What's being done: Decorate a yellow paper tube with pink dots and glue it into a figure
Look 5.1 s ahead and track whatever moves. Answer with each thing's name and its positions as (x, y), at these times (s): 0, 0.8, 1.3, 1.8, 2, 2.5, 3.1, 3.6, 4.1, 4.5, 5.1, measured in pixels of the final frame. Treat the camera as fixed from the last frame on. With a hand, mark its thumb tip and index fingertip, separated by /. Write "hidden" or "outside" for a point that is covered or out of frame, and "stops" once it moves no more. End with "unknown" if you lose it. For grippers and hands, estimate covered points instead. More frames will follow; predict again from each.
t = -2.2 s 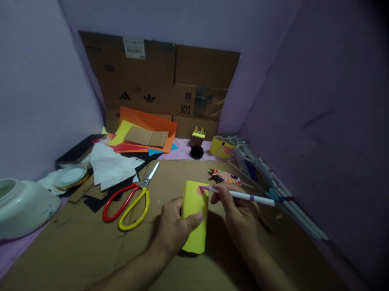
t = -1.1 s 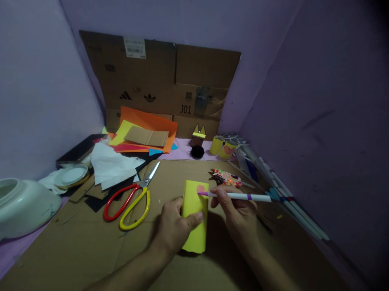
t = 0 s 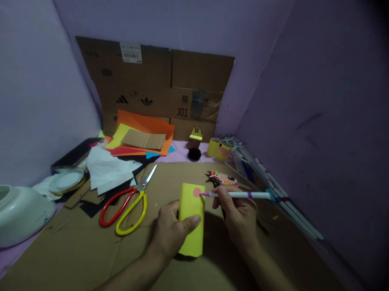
yellow paper tube with pink dots: (192, 220) (191, 220) (191, 220) (191, 220) (192, 220) (192, 220) (190, 217) (202, 213) (192, 210) stops
white marker with pink tip: (236, 195) (236, 196) (237, 196) (236, 196) (234, 197) (230, 199) (224, 196) (230, 193) (252, 196) (241, 214) (232, 214)
left hand: (202, 218)/(197, 214) (201, 217)/(196, 215) (201, 218)/(197, 215) (201, 218)/(196, 214) (200, 218)/(196, 214) (199, 218)/(196, 215) (202, 215)/(195, 212) (215, 242)/(208, 212) (207, 226)/(197, 208) (205, 224)/(197, 208) (208, 224)/(199, 204)
right hand: (219, 187)/(213, 196) (220, 188)/(213, 197) (220, 188)/(214, 196) (220, 189)/(214, 198) (218, 190)/(212, 199) (213, 192)/(207, 199) (212, 187)/(209, 178) (213, 188)/(215, 178) (240, 184)/(226, 182) (219, 203)/(213, 204) (211, 207)/(203, 202)

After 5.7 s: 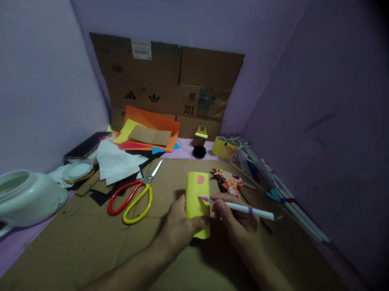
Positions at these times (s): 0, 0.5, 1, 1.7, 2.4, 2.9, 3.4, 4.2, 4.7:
white marker with pink tip: (235, 207) (240, 204) (238, 204) (237, 205) (239, 204) (243, 203) (242, 204) (242, 203) (239, 205)
right hand: (217, 200)/(212, 200) (219, 199)/(214, 202) (220, 198)/(215, 197) (218, 199)/(213, 202) (220, 197)/(214, 201) (224, 195)/(218, 199) (221, 196)/(216, 199) (223, 195)/(218, 198) (220, 197)/(215, 202)

